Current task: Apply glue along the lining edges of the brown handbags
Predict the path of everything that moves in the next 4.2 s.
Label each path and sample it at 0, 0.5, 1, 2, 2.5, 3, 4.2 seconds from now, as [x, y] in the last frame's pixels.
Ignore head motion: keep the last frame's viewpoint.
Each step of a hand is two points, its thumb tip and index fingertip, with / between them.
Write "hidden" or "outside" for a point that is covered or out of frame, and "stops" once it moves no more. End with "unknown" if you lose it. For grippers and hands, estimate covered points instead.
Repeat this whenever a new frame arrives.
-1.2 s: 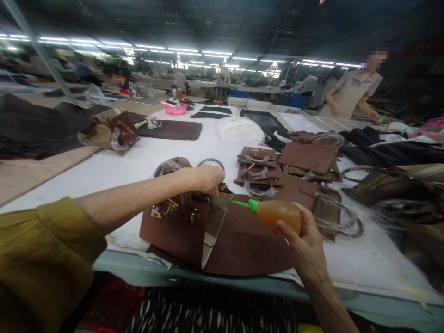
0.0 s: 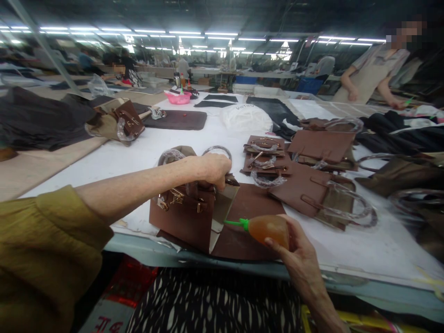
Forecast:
amber glue bottle with green nozzle: [267, 230] [266, 233] [263, 236] [262, 242] [259, 253] [260, 242] [259, 236]
brown handbag with gold clasps: [191, 210] [190, 212] [187, 216] [169, 237] [166, 245] [163, 249] [168, 243]
left hand: [223, 189]/[219, 179] [224, 192]/[219, 179] [214, 204]/[208, 192] [195, 214]/[198, 210] [193, 218]/[196, 215] [192, 221]/[195, 217] [189, 225]/[196, 215]
right hand: [267, 236]/[276, 219] [266, 238]/[276, 220] [264, 241]/[272, 223] [265, 244]/[271, 230] [262, 254]/[268, 239] [263, 241]/[269, 231] [262, 234]/[267, 225]

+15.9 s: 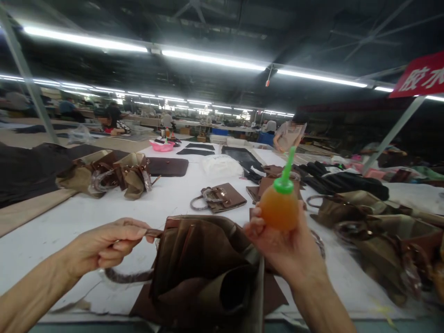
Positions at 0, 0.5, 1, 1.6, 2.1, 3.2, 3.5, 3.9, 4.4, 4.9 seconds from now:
amber glue bottle with green nozzle: [280, 205] [246, 203] [232, 202] [233, 207] [229, 216] [276, 237] [274, 256] [255, 256] [246, 255] [243, 259]
brown handbag with olive lining: [208, 270] [188, 263] [192, 269] [182, 272] [194, 274] [167, 294] [142, 323] outside stops
left hand: [148, 232]/[150, 241] [165, 243]/[182, 227] [183, 300]/[193, 300] [145, 258]/[135, 271] [188, 235]/[173, 235] [181, 217]/[179, 219] [180, 252]/[181, 248] [183, 264]/[186, 261] [181, 263]/[182, 260] [180, 263]/[182, 260]
right hand: [294, 202]/[267, 201] [261, 197]/[239, 198] [249, 193]/[229, 196] [247, 198]/[229, 198] [242, 203]/[227, 206] [283, 232]/[273, 218] [273, 261]/[275, 236] [253, 258]/[262, 239] [245, 253]/[252, 242] [242, 262]/[252, 245]

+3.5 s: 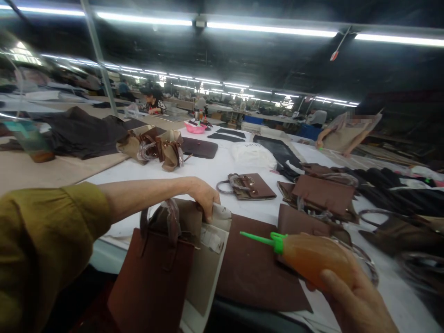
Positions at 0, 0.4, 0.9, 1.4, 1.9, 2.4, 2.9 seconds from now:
amber glue bottle with green nozzle: [314, 259] [288, 252] [277, 248] [272, 251] [271, 249] [273, 249] [273, 256]
brown handbag with olive lining: [173, 270] [168, 276] [167, 275] [166, 276] [168, 275] [170, 275] [174, 274]
left hand: [209, 224]/[209, 221] [209, 235]/[211, 234] [207, 234]/[207, 231] [206, 233]/[207, 231] [207, 234]/[207, 232] [208, 233]/[208, 231] [210, 232]/[210, 230]
right hand: [314, 264]/[317, 239] [288, 254]/[299, 238] [277, 245]/[285, 237] [271, 252]/[284, 240] [271, 250]/[284, 238] [273, 250]/[286, 238] [274, 254]/[281, 244]

